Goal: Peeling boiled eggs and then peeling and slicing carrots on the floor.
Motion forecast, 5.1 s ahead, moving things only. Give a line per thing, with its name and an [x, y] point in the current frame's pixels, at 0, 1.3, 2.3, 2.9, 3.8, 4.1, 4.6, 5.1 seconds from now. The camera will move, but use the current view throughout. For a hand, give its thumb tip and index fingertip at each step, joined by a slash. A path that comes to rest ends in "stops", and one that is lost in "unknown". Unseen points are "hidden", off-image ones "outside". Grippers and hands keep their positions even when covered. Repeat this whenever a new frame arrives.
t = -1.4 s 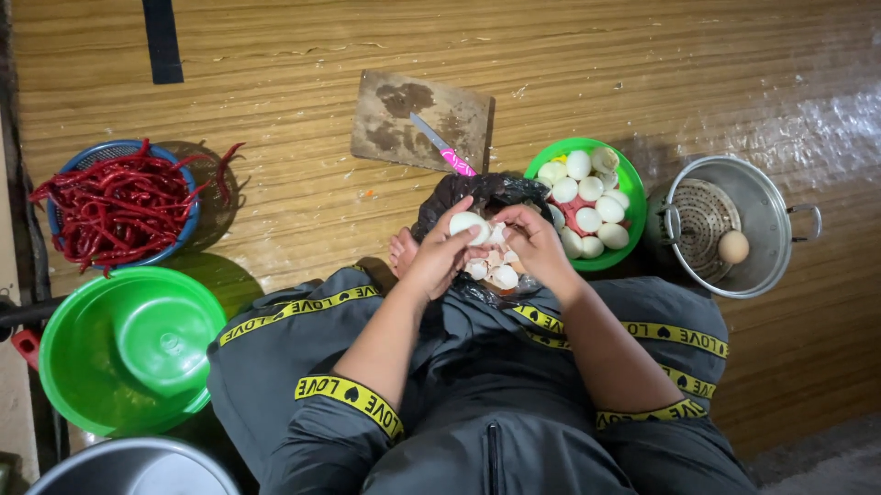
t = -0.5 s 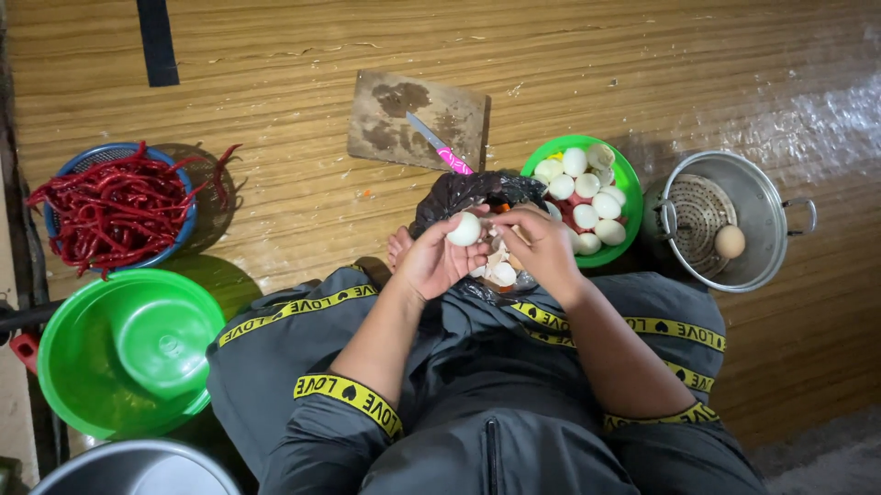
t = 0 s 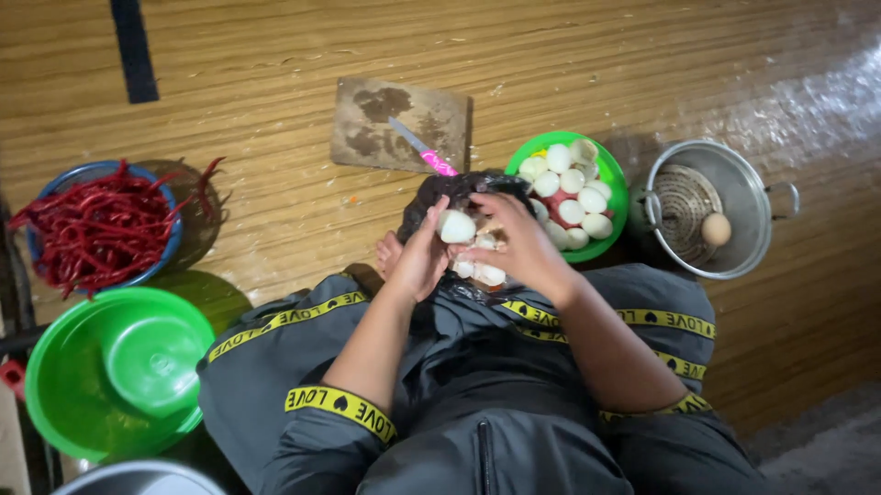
boiled egg: [716, 230] [628, 113] [391, 110] [398, 120] [462, 225] [461, 232] [468, 226] [470, 224]
left hand: [430, 210]/[446, 197] [408, 206]/[401, 188] [393, 196]/[386, 182] [398, 198]/[392, 183] [481, 248]/[462, 212] [485, 250]/[463, 212] [474, 238]/[465, 208] [457, 224]/[467, 210]
right hand: [466, 256]/[472, 196] [610, 143]/[631, 102] [417, 119]/[410, 101] [427, 137]/[413, 112] [479, 240]/[477, 195] [483, 236]/[484, 210] [501, 222]/[501, 193] [479, 241]/[491, 199]

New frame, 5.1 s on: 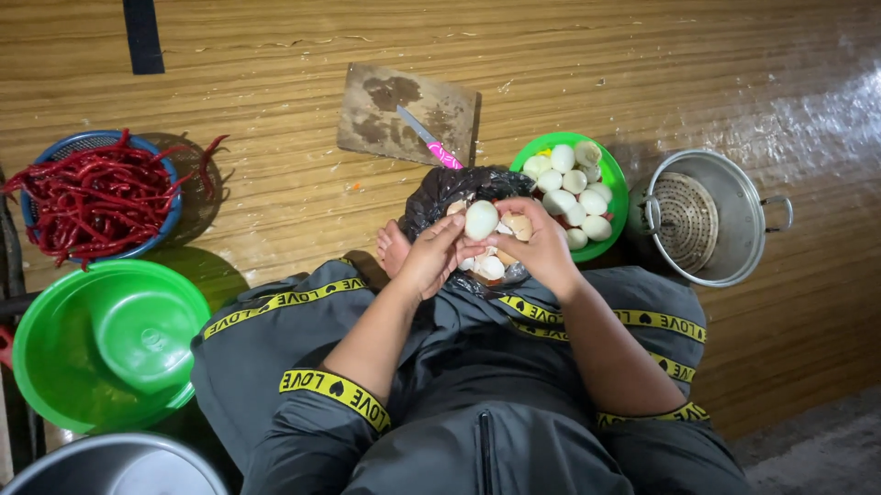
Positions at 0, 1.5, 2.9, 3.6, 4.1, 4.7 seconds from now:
black plastic bag of eggshells: [469, 220] [469, 220] [445, 230] [346, 192] [270, 222] [217, 224]
metal steamer pot: [702, 219] [702, 219] [702, 219] [702, 219] [702, 219] [679, 249]
green basket of peeled eggs: [571, 195] [571, 195] [535, 196] [560, 199] stops
left hand: [463, 222]/[472, 210] [461, 219]/[463, 214] [398, 237]/[384, 233] [261, 207]/[249, 205] [182, 239]/[182, 244] [180, 266]/[143, 276]
right hand: [484, 239]/[498, 201] [487, 246]/[489, 220] [531, 223]/[543, 200] [416, 186]/[422, 168] [590, 214]/[605, 194] [688, 297]/[685, 291]

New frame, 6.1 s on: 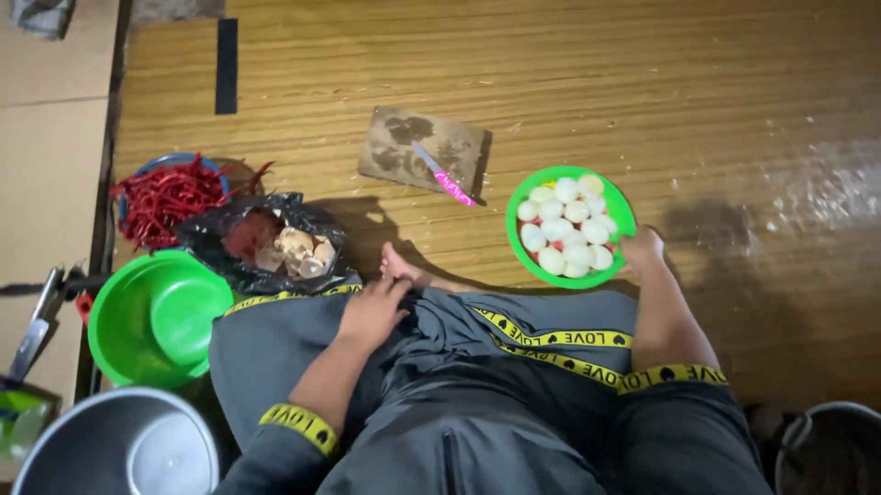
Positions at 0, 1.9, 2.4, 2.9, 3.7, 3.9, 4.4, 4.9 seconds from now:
green basket of peeled eggs: [570, 227] hidden [808, 284] stops
white plastic bag: hidden hidden hidden [458, 128] [720, 182] [707, 189] [717, 184] [748, 187]
clear bag of carrots: hidden hidden hidden hidden [693, 201] [693, 201] [694, 181] [742, 177]
right hand: [619, 243]/[629, 242] [672, 208]/[674, 221] [661, 222]/[662, 218] [616, 193]/[573, 186] [711, 207]/[719, 211] [707, 204]/[754, 206] [695, 199]/[726, 171] [765, 164]/[782, 160]

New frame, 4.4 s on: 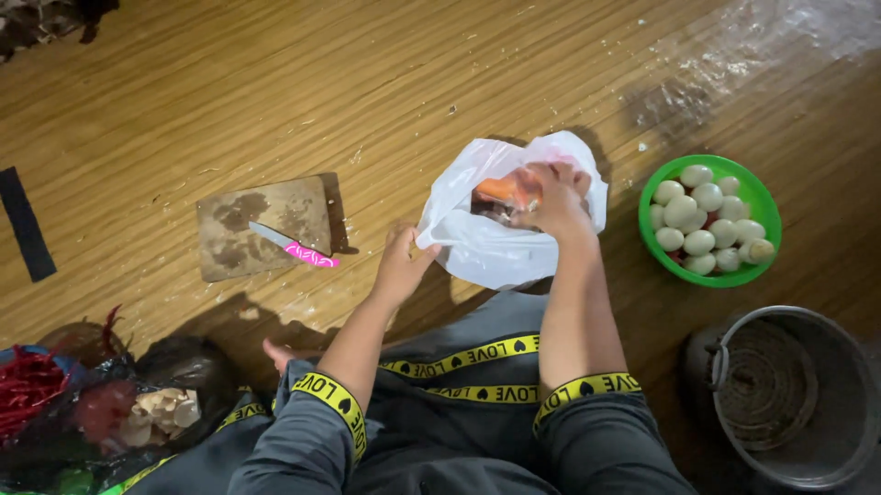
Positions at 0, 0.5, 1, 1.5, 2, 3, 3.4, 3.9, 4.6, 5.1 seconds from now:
white plastic bag: [512, 209] [533, 212] [523, 200] [502, 214] [516, 238] [506, 210] [534, 174] stops
clear bag of carrots: [515, 190] [526, 198] [492, 203] [504, 207] [424, 224] [414, 284] [182, 371] [162, 348] [237, 338] [268, 346]
pink paper slip: hidden hidden [540, 182] [536, 193] [533, 199] [551, 186] [558, 181] [607, 236] [242, 261] [157, 333]
left hand: [439, 244]/[420, 246] [482, 268]/[474, 265] [460, 242]/[462, 214] [476, 242]/[469, 244] [352, 214]/[361, 219] [333, 248]/[343, 243] [114, 362]/[122, 372] [123, 354]/[133, 356] [264, 380]/[268, 380] [253, 343]/[241, 320]
right hand: [517, 216]/[538, 170] [537, 181]/[545, 175] [463, 256]/[469, 252] [523, 192]/[540, 183] [546, 202]/[549, 195] [479, 238]/[485, 210] [535, 213]/[545, 215] [599, 289]/[616, 297] [228, 321]/[237, 314] [244, 334]/[243, 313]

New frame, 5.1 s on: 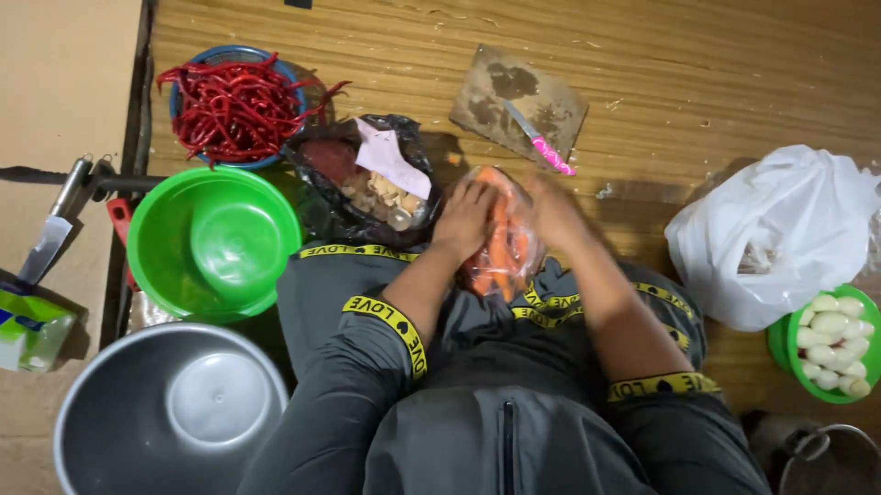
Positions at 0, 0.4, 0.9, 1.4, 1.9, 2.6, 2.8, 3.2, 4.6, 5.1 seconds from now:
clear bag of carrots: [498, 234] [507, 242] [521, 245] [502, 254] [514, 242] [555, 263] [532, 267] [537, 265] [499, 224] [499, 224]
pink-handled knife: [538, 140] [538, 140] [538, 140] [521, 133] [558, 302] [623, 305] [657, 244] [621, 201] [612, 194] [630, 206]
torn clear plastic piece: hidden hidden hidden hidden hidden hidden hidden [474, 228] [380, 170] [250, 189]
left hand: [495, 223]/[494, 196] [499, 225]/[498, 208] [526, 248]/[533, 249] [512, 270]/[506, 250] [524, 237]/[523, 226] [550, 235]/[548, 238] [528, 249]/[529, 242] [461, 215]/[473, 220] [404, 197]/[396, 163] [253, 174]/[257, 119]
right hand: [517, 215]/[520, 195] [546, 240]/[544, 235] [600, 214]/[584, 210] [537, 163]/[532, 144] [570, 280]/[549, 296] [599, 314]/[600, 319] [599, 273]/[618, 258] [599, 230]/[602, 230] [603, 197]/[594, 198] [626, 202]/[623, 224]

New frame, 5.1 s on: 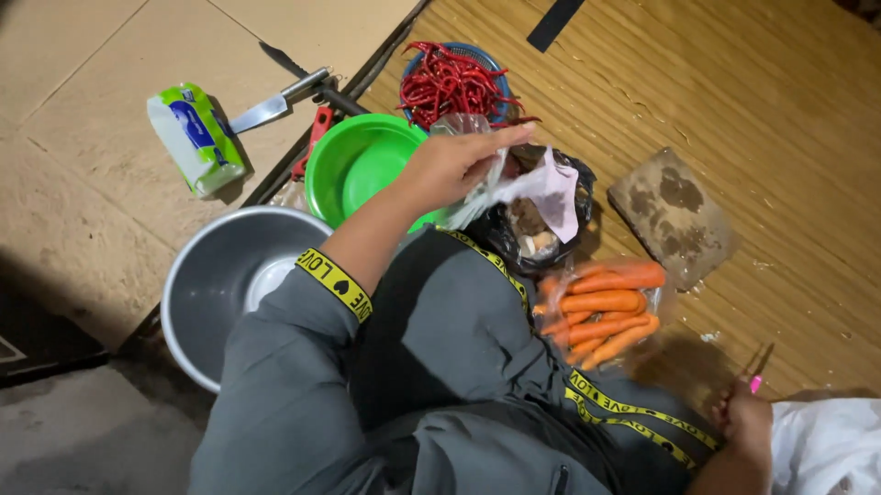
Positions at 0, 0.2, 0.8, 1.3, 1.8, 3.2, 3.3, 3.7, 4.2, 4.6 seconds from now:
pink-handled knife: [758, 375] [757, 375] [781, 403] stops
torn clear plastic piece: [471, 172] [513, 168] [602, 232] stops
red vegetable peeler: [315, 138] [315, 138] [333, 118] [313, 109] [592, 343] [826, 423] [833, 423] [850, 393] [648, 318] [729, 258]
empty green bowl: [369, 169] [369, 169] [369, 169] [369, 169] [369, 169] [781, 332] [791, 338] [866, 366] [845, 342] [845, 342]
large carrot: hidden hidden hidden [703, 319] [703, 319] [663, 323] [660, 320] [699, 316] [675, 245] [677, 271]
left hand: [483, 163]/[524, 129] [516, 204]/[558, 175] [322, 130]/[310, 125] [298, 104]/[297, 101] [586, 326]/[598, 323] [624, 325]/[638, 303] [622, 329]/[629, 301] [674, 284]/[683, 272] [642, 219]/[653, 223] [658, 236]/[671, 238]
right hand: [748, 371]/[732, 390] [731, 395]/[731, 405] [745, 403]/[761, 403] [781, 431]/[800, 433] [586, 347]/[578, 340] [775, 391]/[798, 413] [782, 388]/[804, 410] [822, 406]/[860, 408] [647, 355]/[663, 328] [721, 290]/[737, 268]

